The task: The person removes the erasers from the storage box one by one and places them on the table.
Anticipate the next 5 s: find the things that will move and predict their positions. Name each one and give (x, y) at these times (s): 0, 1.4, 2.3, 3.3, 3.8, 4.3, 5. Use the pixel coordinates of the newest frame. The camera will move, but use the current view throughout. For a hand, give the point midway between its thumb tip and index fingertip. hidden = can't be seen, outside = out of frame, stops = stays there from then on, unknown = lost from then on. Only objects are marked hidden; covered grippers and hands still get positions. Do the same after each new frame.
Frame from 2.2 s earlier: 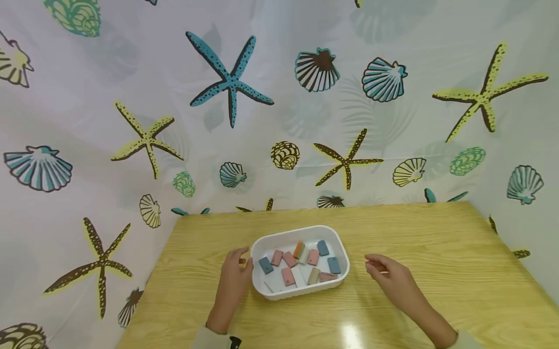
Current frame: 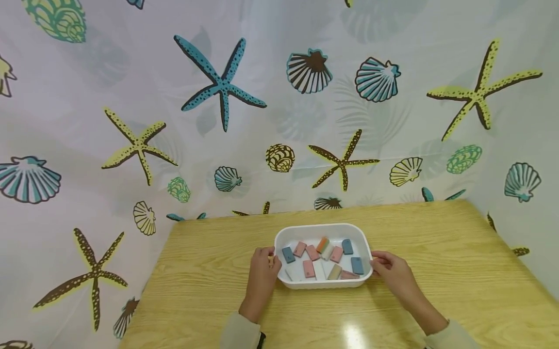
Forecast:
tan eraser: (335, 272) (335, 272) (335, 272) (332, 273) (328, 262) (333, 262) (361, 275)
right hand: (368, 253) (344, 259) (332, 264) (332, 265) (330, 258) (335, 258) (362, 269)

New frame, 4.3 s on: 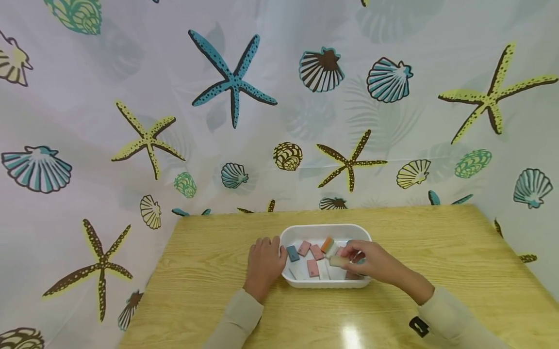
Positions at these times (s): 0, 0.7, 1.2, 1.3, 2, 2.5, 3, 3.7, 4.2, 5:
tan eraser: (339, 262) (367, 276) (398, 284) (401, 289) (413, 307) (417, 310) (414, 313) (415, 318) (417, 322) hidden
right hand: (341, 258) (368, 270) (397, 280) (400, 285) (411, 305) (416, 310) (412, 313) (404, 301) (371, 273) (347, 259)

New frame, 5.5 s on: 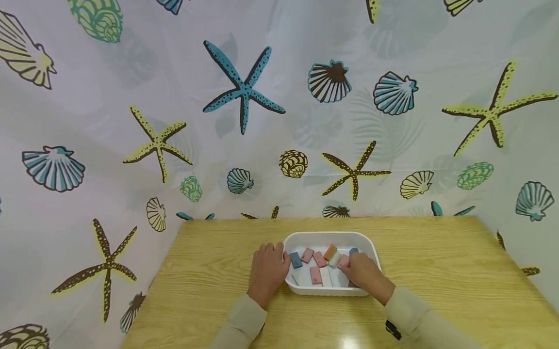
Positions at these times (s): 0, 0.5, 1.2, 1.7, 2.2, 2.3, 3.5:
pink eraser: (343, 261) (343, 261) (343, 260) (342, 260) (342, 255) (341, 253) (375, 272)
right hand: (343, 264) (342, 262) (343, 265) (343, 262) (341, 256) (340, 253) (373, 270)

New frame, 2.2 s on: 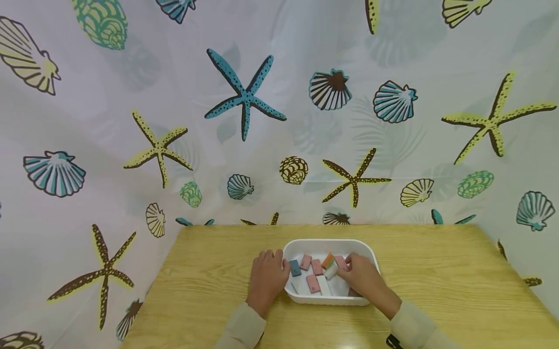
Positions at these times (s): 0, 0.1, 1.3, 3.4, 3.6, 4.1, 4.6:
tan eraser: (421, 342) (421, 342) (421, 342) (421, 342) (417, 338) (409, 337) (393, 339)
pink eraser: (341, 263) (341, 261) (375, 281) (431, 336) (427, 336) (418, 334) (403, 335)
right hand: (341, 264) (340, 261) (373, 279) (423, 334) (422, 334) (413, 332) (400, 333)

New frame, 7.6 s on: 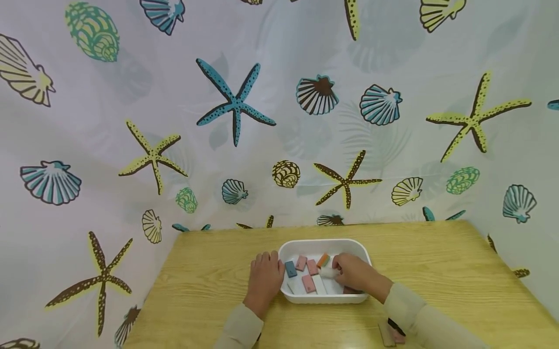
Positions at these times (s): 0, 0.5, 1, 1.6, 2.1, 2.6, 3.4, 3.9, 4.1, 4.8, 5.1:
off-white eraser: (328, 272) (327, 268) (341, 278) (381, 296) (412, 312) (424, 332) (407, 337) (405, 337) stops
right hand: (334, 268) (333, 269) (345, 279) (382, 295) (411, 311) (422, 331) (406, 339) (403, 337) (402, 338) (369, 291) (351, 282)

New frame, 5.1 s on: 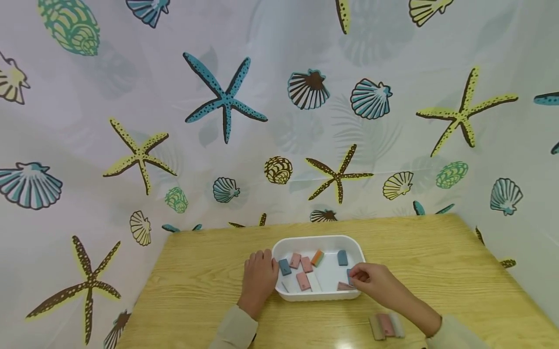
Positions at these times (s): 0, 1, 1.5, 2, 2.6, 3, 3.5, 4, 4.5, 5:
white eraser: (314, 282) (314, 282) (311, 280) (309, 278) (313, 274) (319, 261) (334, 260) (364, 270) (412, 308) (412, 324)
right hand: (347, 275) (316, 281) (314, 282) (312, 281) (317, 274) (323, 263) (337, 261) (365, 272) (408, 306) (407, 320)

